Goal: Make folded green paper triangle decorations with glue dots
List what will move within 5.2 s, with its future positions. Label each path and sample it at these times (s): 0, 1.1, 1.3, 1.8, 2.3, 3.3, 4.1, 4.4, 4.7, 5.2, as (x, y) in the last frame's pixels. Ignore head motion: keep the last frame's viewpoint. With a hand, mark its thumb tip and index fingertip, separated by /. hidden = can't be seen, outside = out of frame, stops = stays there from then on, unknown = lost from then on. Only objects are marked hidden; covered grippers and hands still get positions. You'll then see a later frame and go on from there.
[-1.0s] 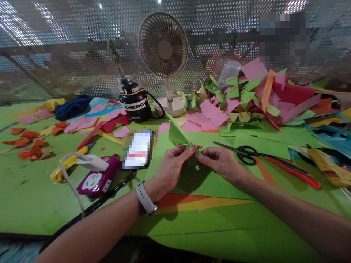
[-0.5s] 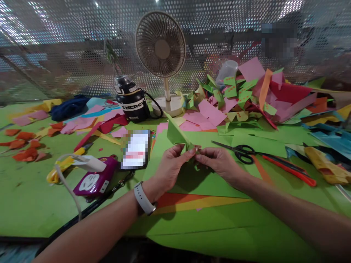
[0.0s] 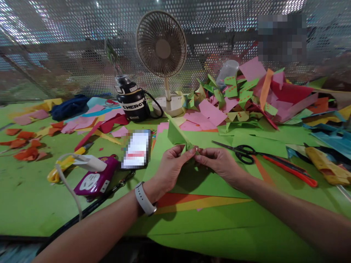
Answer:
folded green paper decoration: (179, 137) (179, 138) (181, 138) (183, 138) (184, 138) (190, 140) (187, 140) (186, 141) (200, 145) (203, 139)
left hand: (198, 151)/(195, 150) (198, 149)/(193, 148) (196, 150)/(191, 147) (198, 152)/(193, 150) (199, 153)/(194, 150) (204, 158)/(199, 158) (204, 156)/(197, 157) (203, 155)/(197, 156) (213, 172)/(209, 167) (187, 140)/(185, 145)
right hand: (193, 159)/(196, 163) (197, 154)/(197, 161) (200, 152)/(199, 161) (199, 155)/(199, 162) (200, 156)/(199, 160) (201, 168)/(202, 169) (197, 168)/(200, 169) (198, 165)/(202, 168) (201, 150)/(202, 151) (206, 143)/(211, 147)

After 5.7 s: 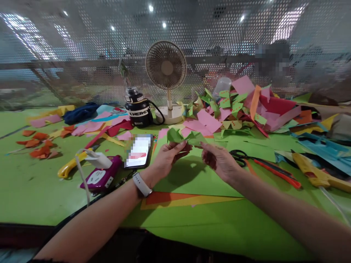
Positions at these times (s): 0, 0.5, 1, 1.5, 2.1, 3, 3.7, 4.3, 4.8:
left hand: (189, 144)/(187, 144) (186, 142)/(181, 145) (187, 144)/(183, 147) (191, 149)/(187, 152) (192, 150)/(191, 151) (193, 151)/(193, 153) (195, 151)/(194, 154) (197, 155)/(195, 156) (196, 151)/(192, 157)
right hand: (200, 144)/(203, 151) (192, 155)/(192, 162) (199, 155)/(191, 142) (195, 162)/(190, 161) (193, 156)/(198, 161) (193, 157)/(199, 162) (193, 157)/(198, 162) (194, 158)/(198, 164) (193, 156)/(198, 165)

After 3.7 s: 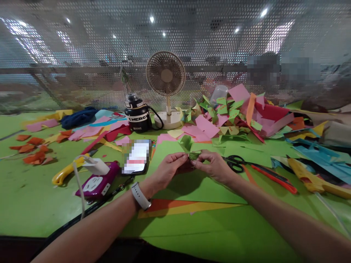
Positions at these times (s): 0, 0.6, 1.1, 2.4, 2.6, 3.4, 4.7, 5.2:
folded green paper decoration: (189, 148) (189, 149) (187, 148) (180, 144) (181, 145) (189, 148) (201, 154) (190, 156)
left hand: (194, 158)/(193, 160) (196, 161)/(193, 163) (195, 158)/(190, 163) (191, 154)/(186, 158) (191, 154)/(187, 158) (191, 153)/(185, 149) (183, 157)/(190, 153) (185, 150)/(181, 142)
right hand: (192, 163)/(197, 168) (193, 164)/(196, 170) (191, 162)/(197, 172) (189, 159)/(187, 166) (190, 159)/(188, 168) (195, 153)/(199, 165) (206, 141)/(206, 152) (194, 155)/(199, 158)

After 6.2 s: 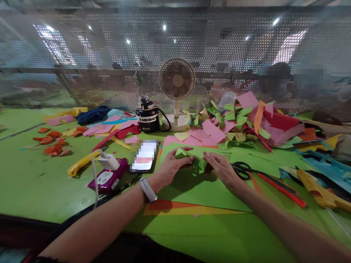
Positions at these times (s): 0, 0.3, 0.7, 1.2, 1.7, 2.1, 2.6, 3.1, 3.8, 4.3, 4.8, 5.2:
folded green paper decoration: (194, 160) (194, 163) (194, 172) (213, 163) (201, 158) (195, 149) (194, 152) (195, 152) (197, 157) (196, 158) (198, 159) (199, 159)
left hand: (197, 159)/(190, 150) (194, 158)/(190, 148) (196, 165)/(195, 151) (183, 143)/(189, 142) (201, 163)/(201, 160) (192, 152)/(189, 151) (188, 148)/(184, 141) (188, 150)/(184, 139) (190, 154)/(187, 152) (190, 164)/(186, 148) (187, 154)/(188, 149) (197, 167)/(207, 163)
right hand: (202, 154)/(203, 166) (217, 138)/(216, 143) (215, 145)/(212, 141) (203, 147)/(206, 153) (205, 146)/(208, 156) (204, 152)/(202, 149) (205, 153)/(203, 155) (205, 154)/(204, 154) (208, 156)/(203, 153) (238, 127)/(236, 128) (229, 165)/(227, 164) (216, 151)/(213, 153)

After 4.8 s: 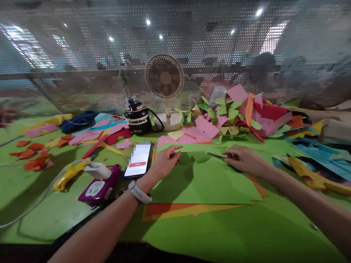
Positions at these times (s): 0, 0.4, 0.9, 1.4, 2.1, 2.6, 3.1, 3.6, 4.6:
folded green paper decoration: (194, 156) (194, 156) (194, 156) (194, 156) (193, 155) (194, 161) (194, 160) (194, 160) (188, 168)
yellow hot glue gun: (307, 174) (307, 174) (307, 174) (307, 174) (307, 174) (307, 174) (308, 174) (307, 141) (214, 167)
left hand: (182, 153)/(183, 147) (193, 165)/(202, 159) (187, 157)/(191, 157) (180, 149)/(181, 150) (180, 159)/(182, 156) (179, 157)/(183, 156) (179, 158)/(182, 161) (179, 160)/(179, 163) (178, 163)/(179, 169)
right hand: (224, 158)/(222, 158) (211, 146)/(208, 148) (199, 140)/(195, 141) (197, 141)/(194, 139) (212, 157)/(205, 155) (219, 176)/(217, 174) (324, 189)/(307, 174) (308, 156)/(303, 153) (203, 179)/(199, 173)

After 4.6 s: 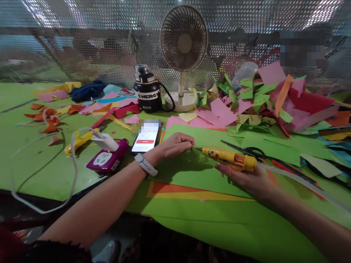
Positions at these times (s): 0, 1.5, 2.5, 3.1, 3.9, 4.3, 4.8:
folded green paper decoration: (200, 154) (199, 155) (199, 155) (201, 153) (203, 146) stops
yellow hot glue gun: (231, 158) (230, 158) (231, 158) (232, 161) (347, 173) (345, 176) (349, 178)
right hand: (216, 168)/(212, 161) (216, 168)/(211, 162) (217, 168)/(211, 164) (218, 168)/(224, 168) (348, 187)/(342, 175) outside/(335, 173) (273, 176)/(260, 152)

